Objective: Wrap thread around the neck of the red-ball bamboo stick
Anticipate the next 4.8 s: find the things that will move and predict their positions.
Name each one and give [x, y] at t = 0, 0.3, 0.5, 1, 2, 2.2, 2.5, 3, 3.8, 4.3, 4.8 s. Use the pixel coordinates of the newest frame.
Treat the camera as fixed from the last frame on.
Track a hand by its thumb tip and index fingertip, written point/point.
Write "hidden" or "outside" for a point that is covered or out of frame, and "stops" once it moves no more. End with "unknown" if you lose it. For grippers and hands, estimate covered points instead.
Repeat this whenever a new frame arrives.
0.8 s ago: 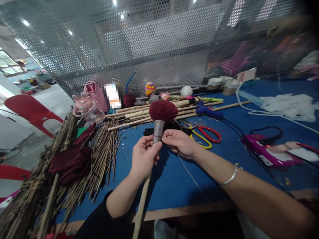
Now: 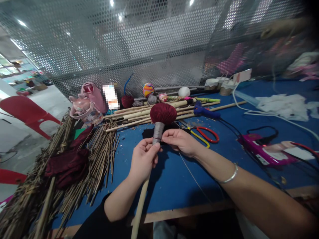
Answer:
bamboo stick with dark red ball head: [158, 137] [161, 139] [158, 139] [154, 136] [156, 138] [154, 137] [156, 135] [158, 138] [160, 139] [129, 128] [133, 129]
thin grey thread: [189, 170] [189, 174] [188, 174] [187, 173] [187, 175] [188, 175] [187, 175] [188, 176] [188, 175] [150, 138] [162, 164]
left hand: [159, 143]/[157, 141] [161, 143]/[165, 146] [163, 146]/[157, 141] [158, 141]/[151, 138] [159, 144]/[154, 140] [157, 141]/[152, 139] [157, 142]/[156, 141] [159, 143]/[152, 139] [160, 142]/[160, 148] [129, 129]/[134, 130] [133, 130]/[138, 132]
right hand: [162, 139]/[162, 140] [163, 140]/[161, 141] [158, 141]/[159, 143] [160, 140]/[162, 143] [159, 139]/[159, 141] [159, 140]/[162, 142] [161, 140]/[161, 138] [159, 142]/[159, 141] [159, 142]/[161, 146] [161, 151]/[160, 150] [161, 132]/[164, 133]

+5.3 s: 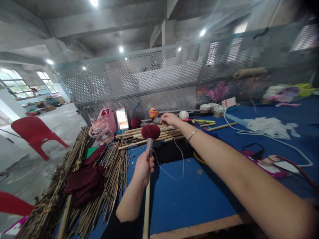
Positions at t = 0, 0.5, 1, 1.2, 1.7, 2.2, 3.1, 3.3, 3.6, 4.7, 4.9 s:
bamboo stick with dark red ball head: [150, 147] [153, 149] [169, 155] [165, 154] [162, 153] [168, 158] [165, 153] [169, 154] [173, 155] stops
thin grey thread: [181, 166] [170, 154] [192, 206] [191, 199] [190, 193] [192, 193] [190, 190] [190, 188] [192, 194] stops
left hand: [150, 148]/[153, 152] [153, 149]/[155, 153] [169, 158]/[170, 165] [167, 158]/[169, 162] [165, 155]/[165, 159] [165, 154]/[171, 155] [169, 157]/[162, 157] [171, 158]/[165, 158] [171, 157]/[174, 165] [168, 157]/[171, 163] [168, 158]/[174, 164]
right hand: [161, 120]/[162, 123] [190, 47]/[192, 55] [211, 161]/[210, 158] [175, 171]/[167, 158] [168, 157]/[169, 159] [171, 159]/[165, 154] [173, 155]/[174, 159] [173, 155]/[172, 157] stops

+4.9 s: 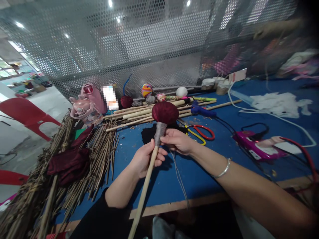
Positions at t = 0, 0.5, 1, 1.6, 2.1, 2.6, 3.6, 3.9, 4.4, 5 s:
bamboo stick with dark red ball head: [159, 138] [151, 135] [153, 136] [150, 136] [154, 135] [159, 135] [155, 136] [154, 136] [161, 138] [151, 135]
left hand: [155, 140]/[162, 146] [157, 141]/[149, 141] [157, 142]/[150, 141] [155, 140]/[147, 139] [157, 141]/[151, 140] [161, 142]/[159, 141] [157, 141]/[154, 138] [156, 141]/[153, 138] [158, 141]/[161, 146] [155, 141]/[150, 140]

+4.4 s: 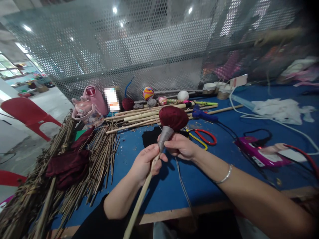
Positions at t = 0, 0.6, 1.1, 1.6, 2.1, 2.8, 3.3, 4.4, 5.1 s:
bamboo stick with dark red ball head: [162, 142] [153, 139] [157, 140] [160, 142] [155, 137] [158, 143] [157, 141] [156, 141] [137, 134]
thin grey thread: [181, 182] [185, 180] [184, 178] [184, 180] [186, 178] [186, 182] [186, 181] [184, 184] [187, 176]
left hand: [159, 145]/[163, 150] [157, 145]/[151, 143] [158, 145]/[154, 145] [163, 147]/[157, 144] [154, 140]/[155, 143] [153, 142]/[162, 151] [162, 148]/[154, 143] [155, 140]/[157, 150] [137, 132]/[142, 138]
right hand: [164, 143]/[160, 142] [163, 140]/[165, 144] [162, 141]/[161, 140] [160, 143]/[161, 146] [166, 144]/[165, 147] [164, 145]/[158, 140] [159, 144]/[157, 144] [156, 146]/[155, 143] unknown

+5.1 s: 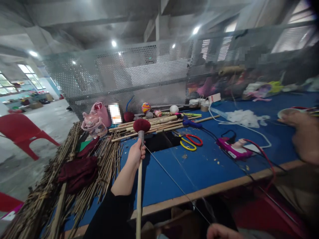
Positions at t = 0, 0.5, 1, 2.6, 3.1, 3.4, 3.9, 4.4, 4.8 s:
bamboo stick with dark red ball head: [141, 139] [142, 139] [141, 138] [155, 136] [161, 139] [154, 136] [155, 142] [158, 141] [152, 141]
thin grey thread: [182, 167] [183, 163] [188, 169] hidden [186, 185] [179, 172] [180, 168] [179, 167] [175, 157]
left hand: [141, 137]/[145, 142] [143, 137]/[146, 143] [143, 137]/[145, 143] [154, 136]/[159, 141] [162, 140]/[162, 148] [155, 136]/[155, 144] [151, 137]/[156, 151] [162, 145]/[156, 144] [155, 143]/[150, 143]

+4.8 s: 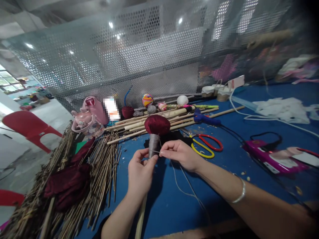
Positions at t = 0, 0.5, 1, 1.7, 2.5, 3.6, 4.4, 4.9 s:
bamboo stick with dark red ball head: [153, 149] [154, 150] [154, 150] [153, 149] [154, 148] [161, 153] [154, 150] [154, 150]
thin grey thread: [185, 179] [188, 186] [187, 189] [188, 189] [187, 188] [189, 191] [188, 197] [189, 195]
left hand: [156, 154]/[150, 152] [158, 155]/[153, 152] [156, 155]/[154, 154] [155, 154]/[154, 153] [156, 154]/[154, 153] [167, 161]/[157, 155] [155, 154]/[155, 155] [154, 155]/[155, 157]

